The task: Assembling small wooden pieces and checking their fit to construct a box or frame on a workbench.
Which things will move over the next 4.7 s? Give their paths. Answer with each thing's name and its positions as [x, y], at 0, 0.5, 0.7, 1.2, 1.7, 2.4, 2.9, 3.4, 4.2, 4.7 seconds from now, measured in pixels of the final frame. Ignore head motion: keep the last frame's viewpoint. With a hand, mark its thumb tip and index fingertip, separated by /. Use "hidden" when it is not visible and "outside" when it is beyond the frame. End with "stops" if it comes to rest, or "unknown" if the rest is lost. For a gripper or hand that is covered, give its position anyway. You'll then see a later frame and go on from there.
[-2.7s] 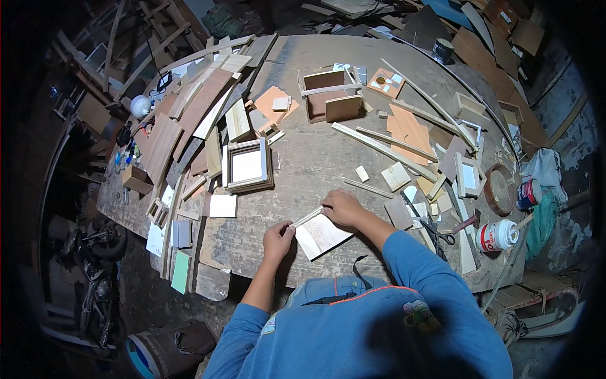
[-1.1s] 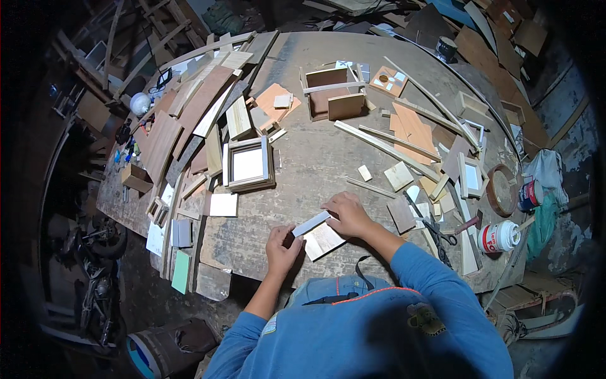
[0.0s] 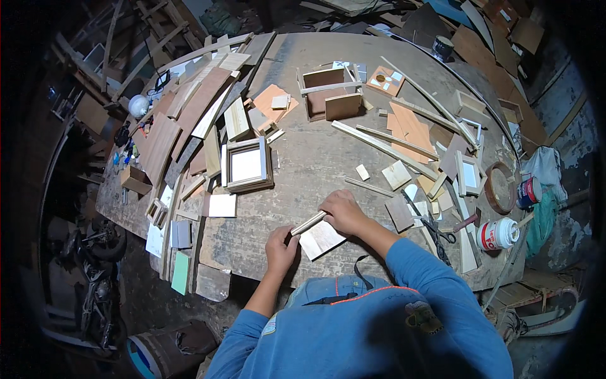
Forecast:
stack of short grey-faced wooden strips: [309, 223] [308, 223] [308, 222] [304, 219] [300, 225] [291, 235] [286, 248] [294, 241] [299, 242] [299, 243]
left hand: [297, 237]/[293, 229] [296, 237]/[292, 228] [297, 237]/[292, 227] [291, 230]/[288, 224] [289, 222]/[289, 213] [286, 227]/[292, 223] [290, 240]/[290, 236] [298, 235]/[296, 230] [295, 240]/[294, 234] [295, 240]/[294, 235]
right hand: [328, 218]/[322, 210] [329, 218]/[322, 210] [329, 218]/[322, 209] [323, 217]/[321, 208] [316, 236]/[315, 237] [343, 239]/[343, 240] [366, 252]/[373, 255] [371, 252]/[373, 250] stops

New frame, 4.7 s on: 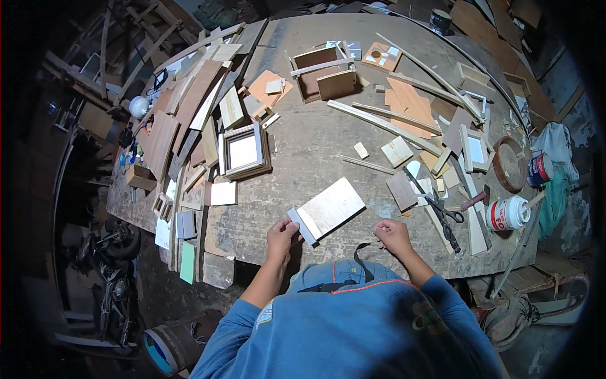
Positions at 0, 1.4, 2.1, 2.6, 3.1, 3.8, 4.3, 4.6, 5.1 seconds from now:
stack of short grey-faced wooden strips: [301, 226] [292, 213] [298, 210] [296, 210] [306, 173] [325, 163] [323, 163] [328, 157] [328, 157]
left hand: [296, 224]/[296, 218] [291, 213]/[290, 207] [297, 208]/[300, 205] [296, 210]/[297, 207] [301, 176]/[302, 173] [320, 169]/[318, 162] [316, 168]/[313, 160] [315, 168]/[312, 157] [321, 190]/[324, 183]
right hand: [374, 230]/[374, 231] [360, 221]/[361, 190] [377, 239]/[388, 214] [375, 236]/[383, 217] [396, 213]/[392, 208] [428, 115]/[436, 107] [417, 125]/[428, 118] [421, 126]/[429, 116] [442, 160]/[441, 158]

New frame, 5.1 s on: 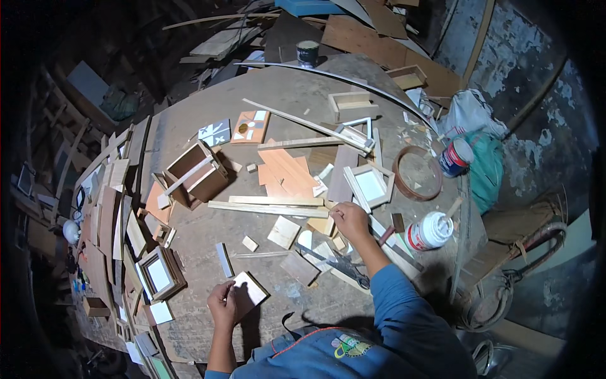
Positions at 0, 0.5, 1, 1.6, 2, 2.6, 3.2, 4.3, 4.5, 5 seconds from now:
long pale wooden slat: [269, 209] [269, 209] [269, 209] [269, 209] [251, 217] [257, 214] stops
long yellowish wooden slat: [276, 201] [276, 201] [276, 201] [276, 201] [256, 210] [262, 207] stops
narrow orange veneer offcut: [287, 172] [287, 172] [287, 172] [287, 172] [287, 172] [287, 172] [287, 172] [278, 176] [267, 179] [266, 172]
wide notched orange veneer sheet: [282, 182] [282, 182] [282, 182] [282, 182] [282, 182] [282, 182] [282, 182] [274, 187] stops
left hand: [231, 290]/[231, 283] [257, 311]/[235, 277] [256, 310]/[234, 276] [266, 317]/[252, 284] [269, 319]/[254, 286] unknown
right hand: [335, 214]/[334, 212] [382, 247]/[382, 233] [326, 241]/[326, 217] [327, 207]/[332, 192] [291, 231]/[292, 214] [303, 192]/[311, 179] [313, 180]/[318, 170] [290, 181]/[297, 164] [277, 199]/[287, 171] [276, 201]/[280, 178]

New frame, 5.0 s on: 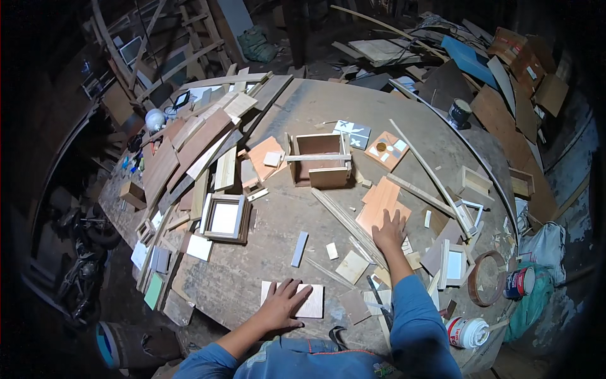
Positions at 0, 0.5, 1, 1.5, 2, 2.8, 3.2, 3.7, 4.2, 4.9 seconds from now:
long pale wooden slat: [348, 229] [348, 229] [348, 229] [348, 229] [348, 229] [411, 235] [397, 219] stops
left hand: [302, 323]/[310, 287] [299, 262]/[297, 230] [324, 181]/[323, 161] [323, 176]/[326, 164] [295, 192]/[293, 183] [302, 228]/[301, 217] [285, 193]/[277, 178] [286, 182]/[293, 170] [269, 156]/[282, 164] [266, 157]/[280, 159]
right hand: [371, 228]/[385, 211] [359, 250]/[371, 230] [361, 252]/[374, 233] unknown

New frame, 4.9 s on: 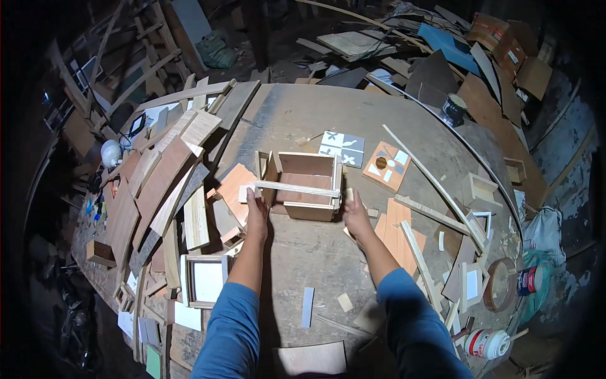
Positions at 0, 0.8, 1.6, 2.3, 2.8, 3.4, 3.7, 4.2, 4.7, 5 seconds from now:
long yellowish wooden slat: [349, 233] [408, 251] [456, 278] stops
narrow orange veneer offcut: [399, 230] [399, 230] [421, 234] [427, 238] stops
red-handled hammer: [462, 334] [462, 334] [462, 334] [462, 334] [462, 334] [449, 339] [461, 339] stops
small tan plywood piece: [419, 316] [419, 316] [419, 316] [423, 307] [430, 301] stops
left hand: [244, 190]/[262, 188] [273, 299]/[269, 276] [263, 359]/[263, 347] [289, 367]/[286, 347] [304, 372]/[309, 340] outside/[318, 352] outside/[324, 355] [303, 377]/[318, 350] [307, 375]/[323, 348] [309, 374]/[322, 348]
right hand: [345, 218]/[354, 188] [407, 263]/[413, 251] [413, 253]/[429, 239] [416, 314]/[429, 294] [398, 321]/[403, 308] [452, 323]/[455, 324] [434, 320]/[444, 316] [429, 301]/[431, 295] [400, 317]/[393, 307] [403, 317]/[395, 305]

